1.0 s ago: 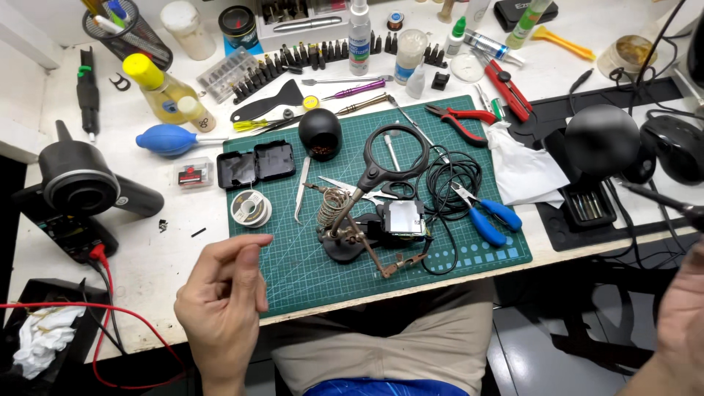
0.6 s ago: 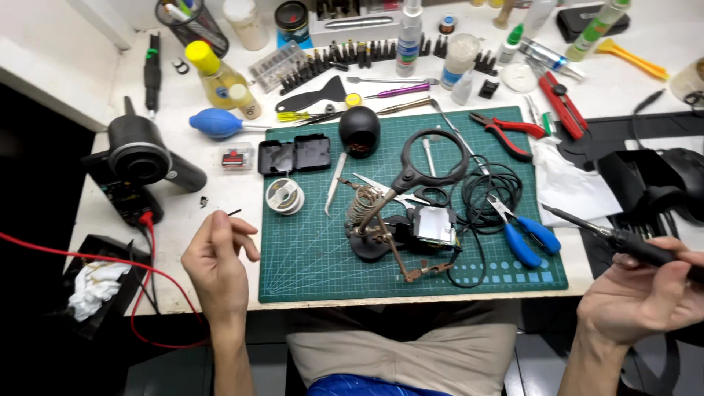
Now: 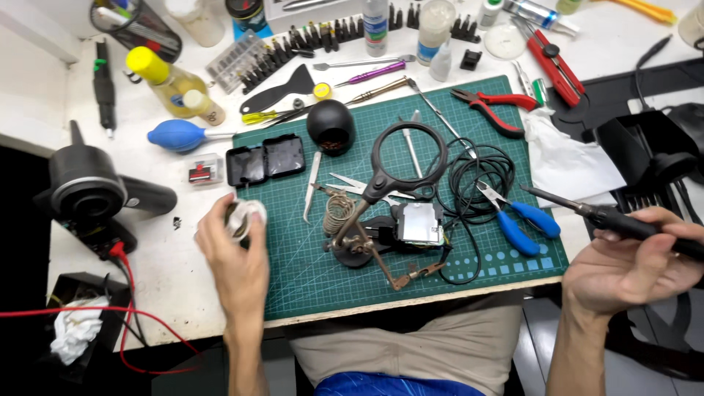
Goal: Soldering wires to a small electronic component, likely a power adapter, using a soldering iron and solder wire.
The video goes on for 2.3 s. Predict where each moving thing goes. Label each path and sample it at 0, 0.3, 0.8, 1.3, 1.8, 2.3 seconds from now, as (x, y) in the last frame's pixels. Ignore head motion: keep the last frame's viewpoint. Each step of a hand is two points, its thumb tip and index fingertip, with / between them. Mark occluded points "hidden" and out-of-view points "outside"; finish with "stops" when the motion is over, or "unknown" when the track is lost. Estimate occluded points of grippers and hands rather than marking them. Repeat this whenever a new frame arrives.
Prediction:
black soldering iron: (621, 222) (628, 243) (577, 210) (557, 217) (583, 250) (545, 246)
white spool of solder wire: (245, 219) (354, 322) (521, 283) (474, 280) (408, 272) (423, 257)
left hand: (261, 219)/(238, 201) (342, 319)/(344, 284) (523, 289)/(538, 260) (523, 288)/(517, 257) (437, 257)/(433, 245) (433, 242)/(439, 232)
right hand: (672, 236)/(671, 231) (642, 270)/(679, 277) (557, 273)/(559, 252) (539, 260)/(535, 262) (595, 252)/(621, 258) (578, 243)/(586, 241)

